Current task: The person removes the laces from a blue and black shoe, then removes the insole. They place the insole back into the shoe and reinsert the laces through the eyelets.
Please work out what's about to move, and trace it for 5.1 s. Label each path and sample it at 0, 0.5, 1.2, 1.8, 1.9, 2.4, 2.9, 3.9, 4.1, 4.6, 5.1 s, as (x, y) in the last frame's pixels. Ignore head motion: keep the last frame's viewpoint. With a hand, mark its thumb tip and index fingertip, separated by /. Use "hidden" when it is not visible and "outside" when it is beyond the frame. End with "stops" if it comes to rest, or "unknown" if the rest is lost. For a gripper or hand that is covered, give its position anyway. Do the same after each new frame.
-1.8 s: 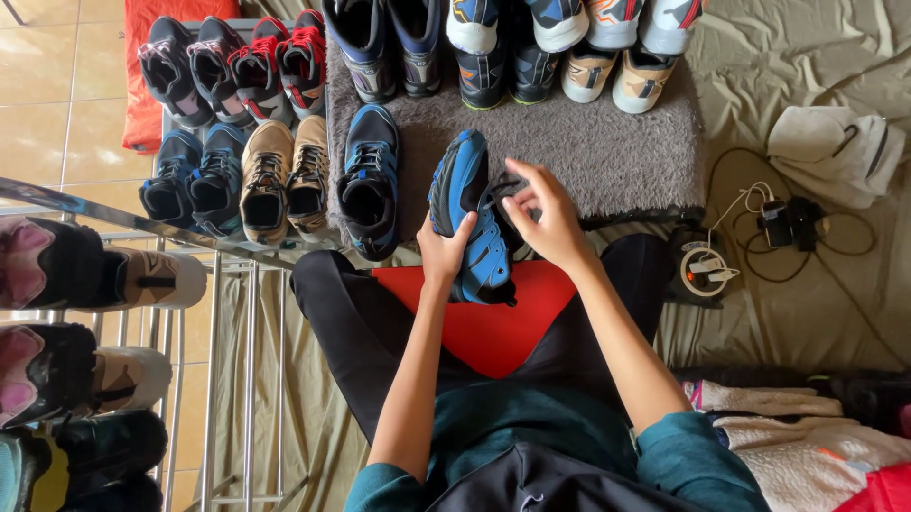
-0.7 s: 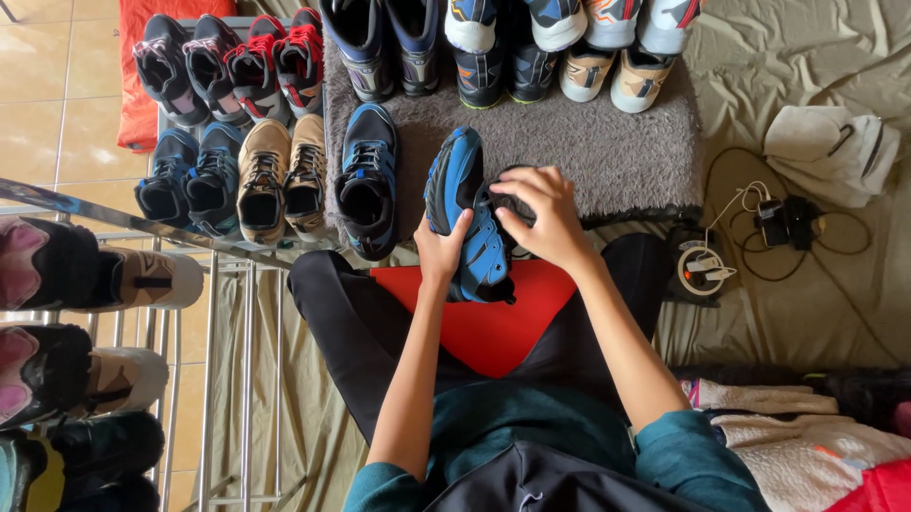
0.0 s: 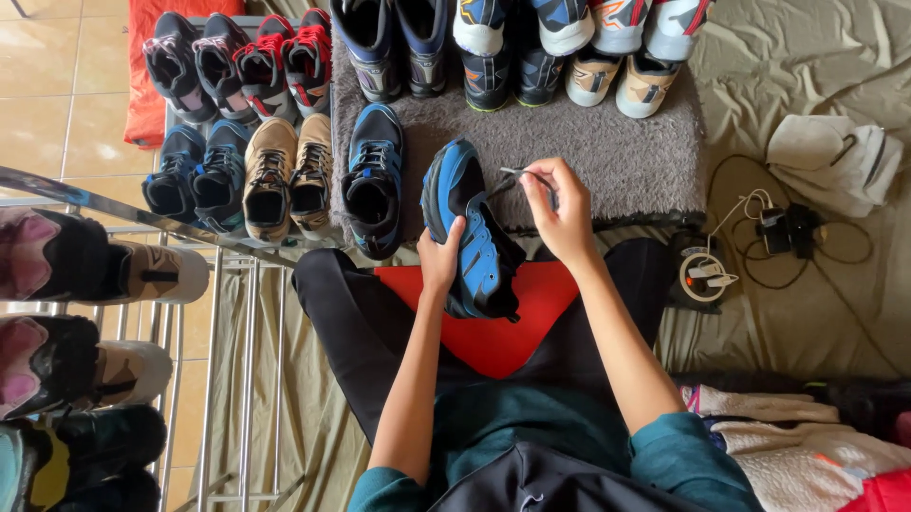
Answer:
blue and black shoe: (468, 230) (451, 242) (464, 241) stops
dark gray shoelace: (518, 176) (533, 173) (522, 186) (506, 189) (515, 188) (492, 227) (503, 237) (509, 236) (526, 228) (493, 242) (506, 192)
left hand: (466, 213)/(456, 230) (432, 209)/(428, 219) (458, 214)/(434, 207) (438, 243)/(452, 214) (437, 245)/(452, 216) (443, 242)/(456, 217) stops
right hand: (526, 176)/(527, 173) (492, 212)/(482, 194) (492, 209)/(492, 211) (521, 184)/(523, 184) (542, 179)/(544, 178) (489, 204)/(481, 192) (508, 196)/(512, 200) (502, 203)/(506, 206) (528, 207)/(534, 209) (476, 204)/(478, 203) (550, 180)/(549, 180)

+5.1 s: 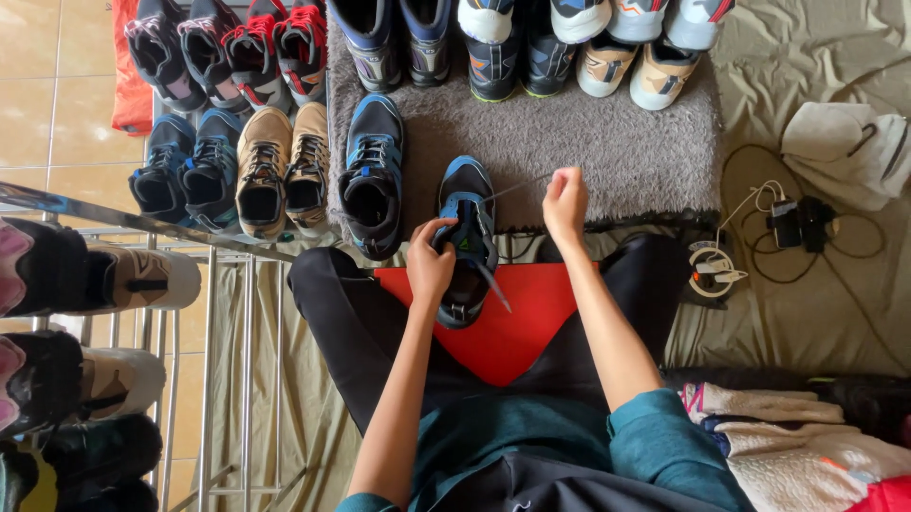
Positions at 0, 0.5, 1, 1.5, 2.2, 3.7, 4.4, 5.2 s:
blue and black shoe: (465, 240) (466, 240) (466, 240) (465, 239) (466, 239) (466, 151) (463, 208) (463, 208)
dark gray shoelace: (512, 189) (518, 143) (548, 163) (551, 164) (552, 164) (563, 159) (564, 209) (522, 238)
left hand: (448, 247)/(459, 221) (446, 246)/(457, 223) (449, 244)/(459, 219) (448, 245)/(458, 220) (448, 243)/(458, 219) (478, 200)/(486, 190) (447, 147)/(468, 157) (511, 242)/(538, 248)
right hand: (559, 178)/(558, 178) (602, 91)/(597, 96) (486, 202)/(481, 195) (536, 187)/(540, 192) (509, 184)/(506, 188) (535, 200)/(548, 195) (540, 202)/(552, 230) (531, 198)/(533, 208)

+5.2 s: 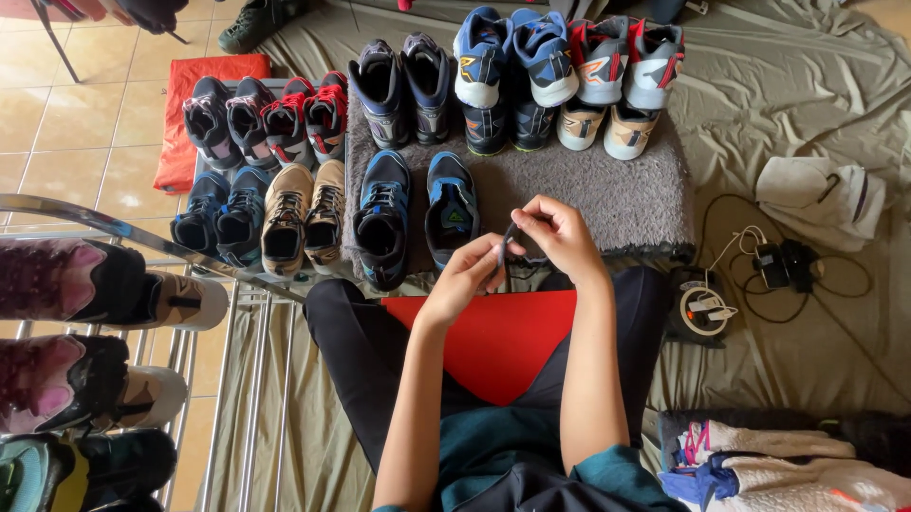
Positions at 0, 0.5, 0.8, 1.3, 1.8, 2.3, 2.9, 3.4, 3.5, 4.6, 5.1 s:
dark gray shoelace: (510, 246) (488, 222) (459, 231) (450, 240) (509, 252) (508, 247) (473, 226) (452, 237) (453, 237) (507, 248) (483, 239)
left hand: (500, 248)/(522, 251) (456, 219)/(473, 214) (421, 207)/(432, 196) (428, 206)/(439, 198) (487, 230)/(503, 234) (497, 239)/(519, 250) (450, 221)/(461, 208) (432, 208)/(443, 201) (434, 210)/(447, 205) (498, 240)/(516, 251) (478, 233)/(493, 233)
right hand: (516, 215)/(518, 224) (501, 220)/(503, 233) (479, 248)/(480, 263) (489, 250)/(486, 260) (526, 224)/(531, 240) (507, 221)/(504, 231) (496, 235)/(494, 251) (474, 271)/(464, 273) (483, 260)/(476, 267) (504, 225)/(502, 234) (487, 224)/(487, 235)

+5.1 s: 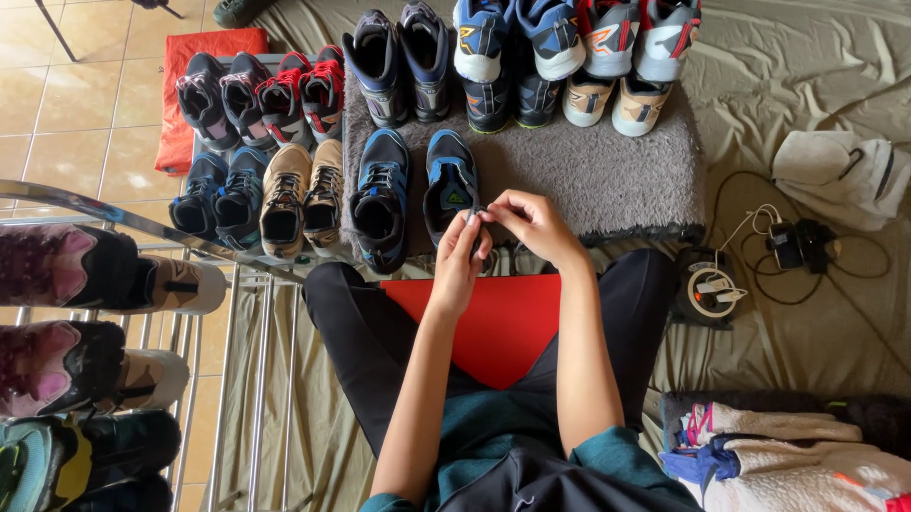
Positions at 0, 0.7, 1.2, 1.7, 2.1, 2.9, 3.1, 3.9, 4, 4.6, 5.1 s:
dark gray shoelace: (480, 223) (455, 219) (433, 209) (459, 208) (504, 226) (461, 189) (464, 198) (475, 220) (495, 221) (463, 211) (469, 226)
left hand: (475, 216)/(490, 217) (437, 201)/(447, 190) (411, 182)/(422, 171) (449, 180)/(463, 174) (497, 216)/(511, 222) (319, 207)/(334, 210) (301, 225)/(313, 225) (331, 216)/(349, 213) (375, 207)/(395, 209) (473, 217)/(487, 225) (448, 216)/(459, 217)
right hand: (485, 207)/(484, 218) (467, 234)/(468, 252) (458, 246)/(457, 259) (492, 217)/(492, 230) (512, 201)/(512, 218) (587, 171)/(579, 186) (611, 173)/(602, 190) (586, 200)/(593, 196) (559, 197)/(565, 182) (470, 201)/(451, 181) (477, 201)/(470, 210)

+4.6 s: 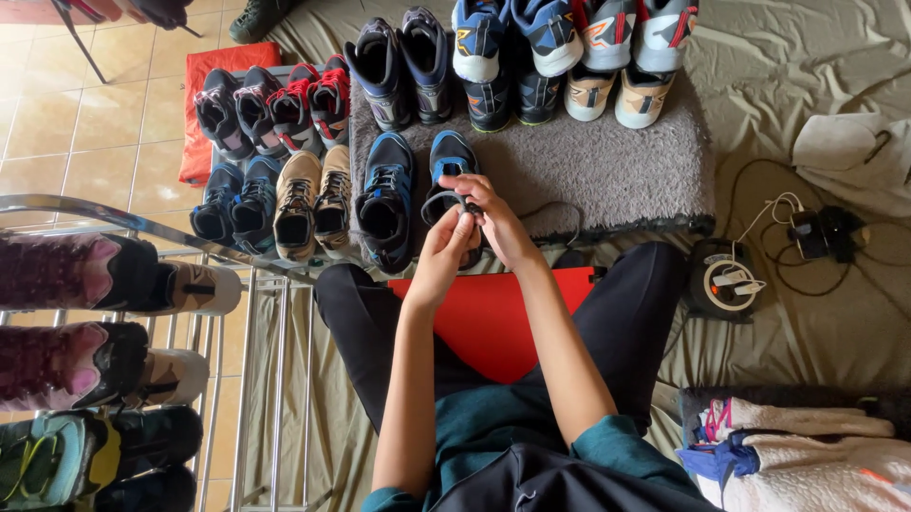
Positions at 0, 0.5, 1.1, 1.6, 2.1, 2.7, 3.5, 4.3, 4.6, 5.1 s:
dark gray shoelace: (458, 208) (464, 222) (410, 224) (415, 223) (475, 229) (475, 228) (473, 240) (467, 233) (472, 236) (479, 239)
left hand: (467, 213)/(482, 221) (442, 213)/(454, 214) (383, 204)/(392, 195) (389, 206)/(400, 200) (458, 218)/(470, 224) (473, 230)/(486, 241) (469, 231)/(477, 240) (468, 251)/(459, 236) (472, 248)/(459, 257) (472, 240)/(469, 273)
right hand: (465, 198)/(446, 179) (472, 198)/(466, 207) (429, 249)/(431, 263) (453, 234)/(460, 249) (486, 201)/(495, 221) (477, 209)/(469, 205) (465, 223)/(466, 228) (469, 219)/(470, 220) (475, 226)/(478, 221) (470, 216)/(473, 216)

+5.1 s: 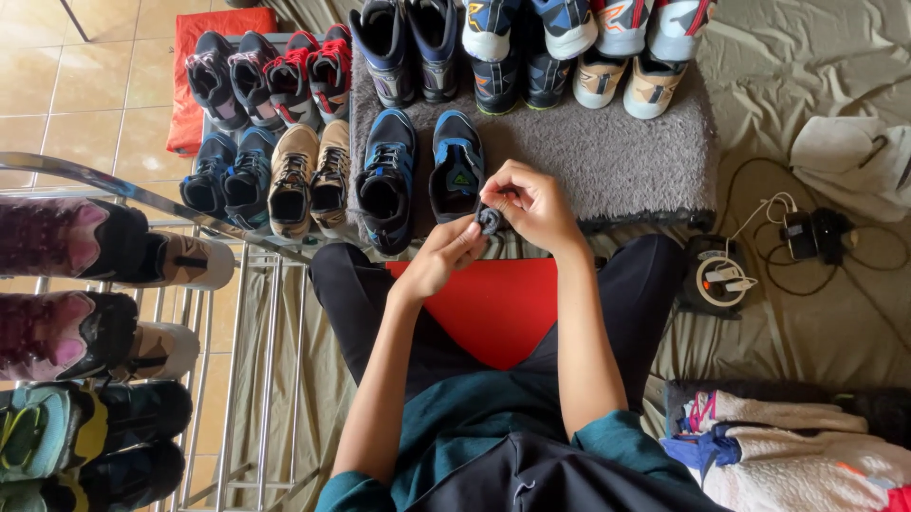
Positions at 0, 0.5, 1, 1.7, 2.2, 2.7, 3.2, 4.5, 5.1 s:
dark gray shoelace: (488, 220) (468, 194) (463, 192) (487, 226) (461, 196) (460, 193) (485, 222) (483, 211) (454, 191)
left hand: (480, 220)/(476, 255) (462, 208)/(471, 222) (457, 208)/(454, 214) (480, 236)/(470, 248) (456, 213)/(456, 205) (453, 206)/(449, 219) (473, 239)/(465, 244) (474, 218)/(465, 210) (448, 198)/(443, 204)
right hand: (479, 196)/(483, 196) (466, 203)/(472, 197) (471, 204)/(468, 204) (478, 213)/(482, 217) (462, 205)/(458, 201) (465, 207)/(466, 210) (468, 223)/(479, 221) (480, 187)/(483, 195) (462, 204)/(456, 211)

